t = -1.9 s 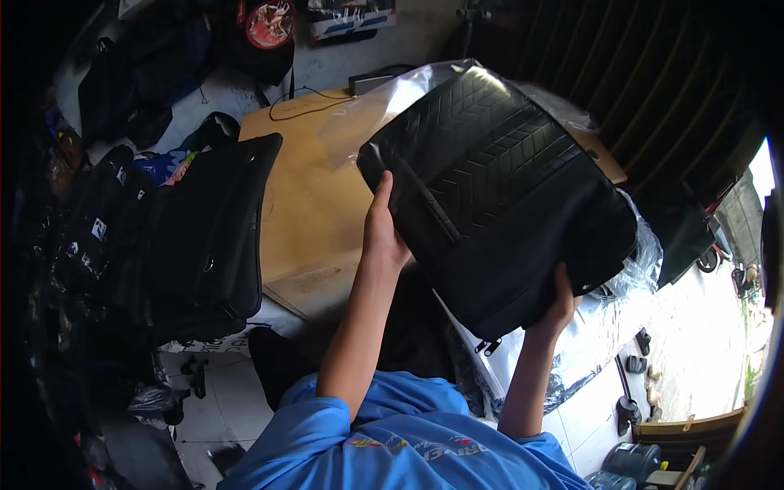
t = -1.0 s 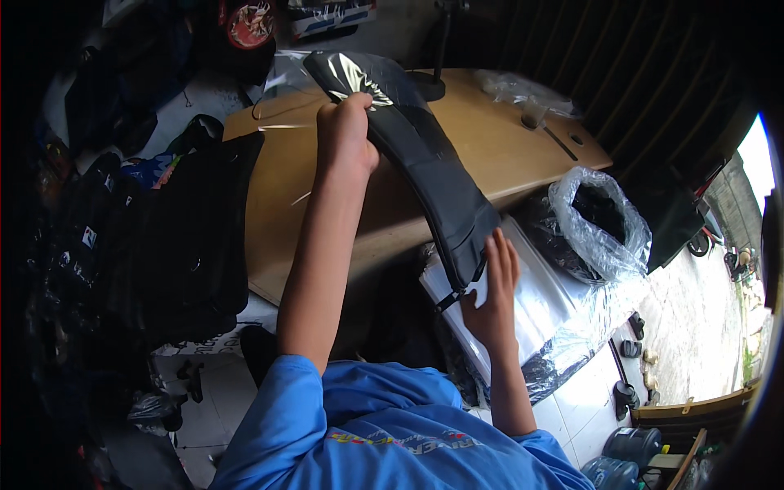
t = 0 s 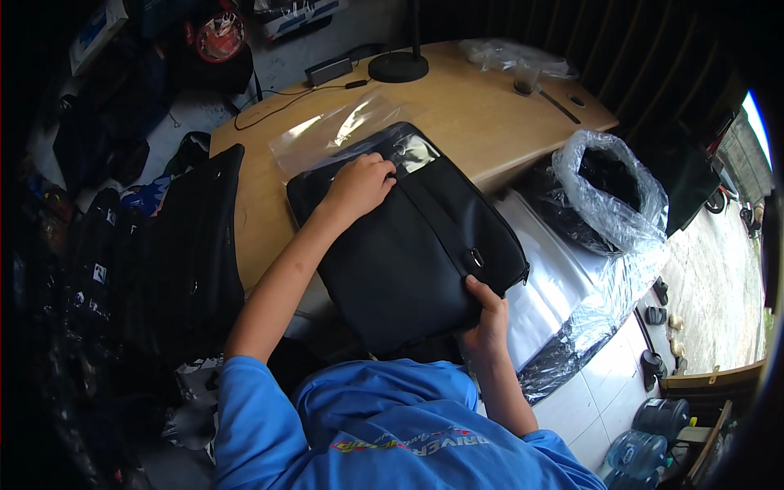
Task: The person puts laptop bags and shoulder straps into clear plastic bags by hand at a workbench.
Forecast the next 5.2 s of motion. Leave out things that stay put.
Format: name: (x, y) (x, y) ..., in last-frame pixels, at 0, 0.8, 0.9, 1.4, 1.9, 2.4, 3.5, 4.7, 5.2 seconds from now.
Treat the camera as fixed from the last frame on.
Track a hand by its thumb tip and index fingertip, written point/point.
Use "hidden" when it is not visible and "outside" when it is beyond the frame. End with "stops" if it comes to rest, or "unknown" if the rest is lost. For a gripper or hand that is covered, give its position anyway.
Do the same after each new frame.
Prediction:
black laptop bag: (407, 239) (414, 242) (404, 238) (408, 241) (408, 235) (417, 224) (386, 224) (374, 221) (373, 216)
clear plastic bag: (349, 141) (367, 157) (359, 157) (349, 163) (347, 177) (367, 185) (361, 208) (357, 215) (364, 215)
left hand: (394, 182)/(392, 168) (286, 171)/(274, 166) (272, 198)/(275, 197) (323, 204)/(332, 204) (339, 219)/(346, 217) (366, 237)/(374, 230) (389, 282)/(391, 267) (417, 293)/(416, 279) (442, 286)/(447, 275)
right hand: (470, 278)/(470, 264) (482, 284)/(475, 270) (483, 283)/(470, 271) (484, 277)/(473, 267) (490, 253)/(483, 247) (498, 227)/(492, 224) (472, 193)/(461, 195) (458, 174)/(451, 178) (474, 149)/(458, 160)

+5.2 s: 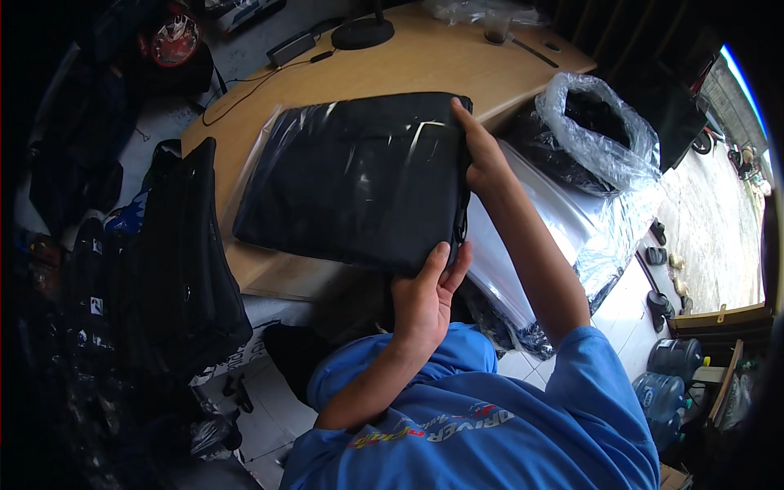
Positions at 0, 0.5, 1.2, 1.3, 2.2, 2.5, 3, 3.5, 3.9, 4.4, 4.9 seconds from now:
black laptop bag: (359, 181) (353, 174) (243, 96) (232, 91) (211, 89) (207, 65) (215, 67) (224, 64) (231, 63) (226, 64) (234, 62)
clear plastic bag: (349, 181) (347, 174) (245, 104) (234, 101) (200, 68) (198, 45) (202, 45) (210, 44) (219, 42) (214, 43) (222, 43)
left hand: (443, 242)/(447, 230) (413, 260)/(418, 237) (153, 199)/(164, 239) (139, 187)/(148, 227) unknown
right hand: (454, 98)/(439, 112) (461, 114)/(439, 104) (356, 2)/(358, 13) outside/(365, 3) unknown

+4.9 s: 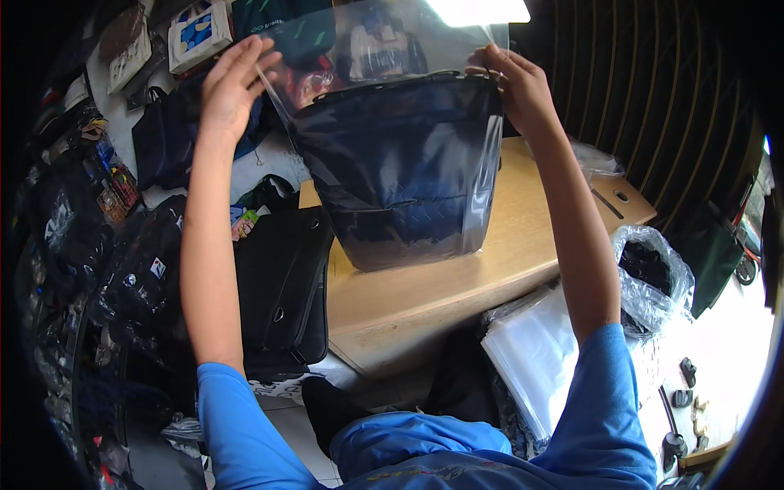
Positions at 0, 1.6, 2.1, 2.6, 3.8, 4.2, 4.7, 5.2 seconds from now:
black laptop bag: (402, 165) (222, 339) (196, 437) (198, 417) outside outside outside outside
clear plastic bag: (397, 145) (222, 343) (196, 425) (195, 402) outside outside outside outside
right hand: (489, 44)/(472, 50) (160, 189)/(150, 189) (164, 385)/(162, 381) (179, 384)/(177, 385) (284, 477)/(283, 473) (283, 481)/(280, 473) (295, 478)/(292, 473) (274, 447)/(274, 445)

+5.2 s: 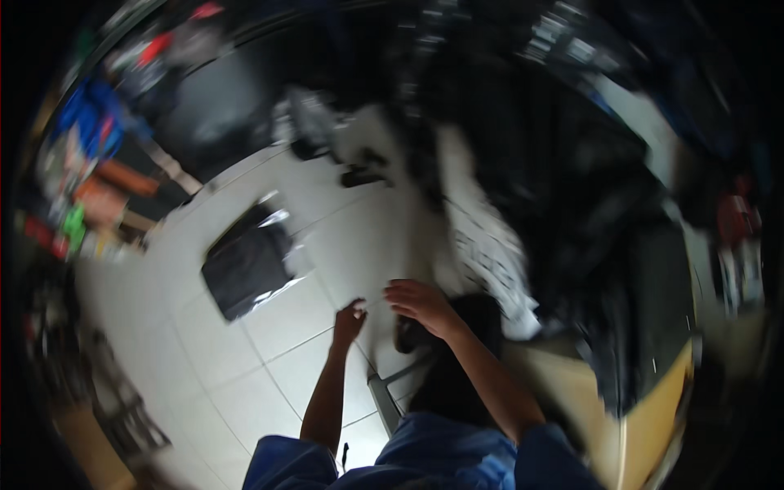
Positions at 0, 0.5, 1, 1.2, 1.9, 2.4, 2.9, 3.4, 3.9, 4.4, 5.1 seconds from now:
black laptop bag: (643, 300) (643, 300) (661, 295) (669, 306) (653, 396) (657, 403) stops
left hand: (361, 311)/(358, 296) (585, 307)/(601, 303) (618, 317)/(646, 318) (636, 335)/(662, 339) (612, 437)/(631, 440) (620, 429)/(633, 428) (614, 444)/(623, 445) (618, 443)/(629, 442) stops
right hand: (394, 293)/(389, 281) (565, 440)/(562, 431) (641, 375)/(657, 351) (651, 379)/(668, 360) (614, 452)/(633, 441) (607, 449)/(618, 452) (605, 455)/(610, 457) (615, 455)/(618, 454) stops

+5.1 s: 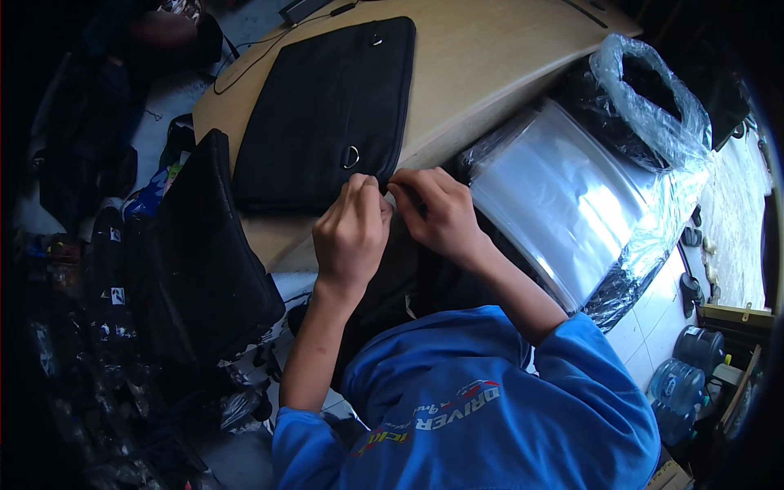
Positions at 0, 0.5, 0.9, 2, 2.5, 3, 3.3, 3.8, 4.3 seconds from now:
black laptop bag: (328, 113) (329, 117) (332, 116) (329, 110) (328, 110) (340, 121) (371, 104) (373, 99) (377, 96)
left hand: (371, 189)/(372, 182) (371, 193)/(375, 181) (374, 177)/(370, 169) (389, 186)/(388, 170) (386, 178)/(385, 173) (357, 212)/(354, 208) (335, 193)/(331, 184) (371, 161)/(369, 155) (363, 137)/(359, 130)
right hand: (394, 188)/(397, 178) (398, 197)/(398, 186) (399, 187)/(402, 179) (403, 199)/(405, 189) (411, 183)/(414, 175) (427, 122)/(429, 114) (420, 146)/(426, 137) (459, 126)/(464, 118) (527, 71)/(530, 65)

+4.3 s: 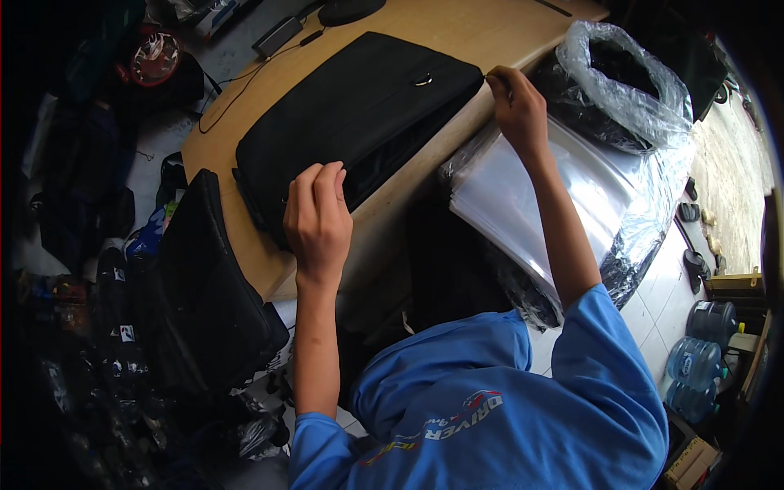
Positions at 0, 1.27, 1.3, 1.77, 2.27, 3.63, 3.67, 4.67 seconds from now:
black laptop bag: (349, 122) (377, 107) stops
black shoulder strap: hidden hidden hidden (580, 68) (597, 57) (643, 49) (640, 57) (591, 52)
left hand: (336, 167)/(331, 160) (339, 175)/(336, 167) (339, 174)/(336, 167) (353, 178)/(348, 175) (356, 177)/(353, 174) (366, 177)/(362, 173) (367, 177)/(363, 173) (359, 180)/(355, 174)
right hand: (491, 75)/(494, 69) (492, 33)/(494, 29) (516, 32)/(517, 29) (587, 66)/(585, 64) (611, 43)/(610, 40) (666, 40)/(661, 34) (665, 50)/(659, 45) (595, 55)/(598, 51)

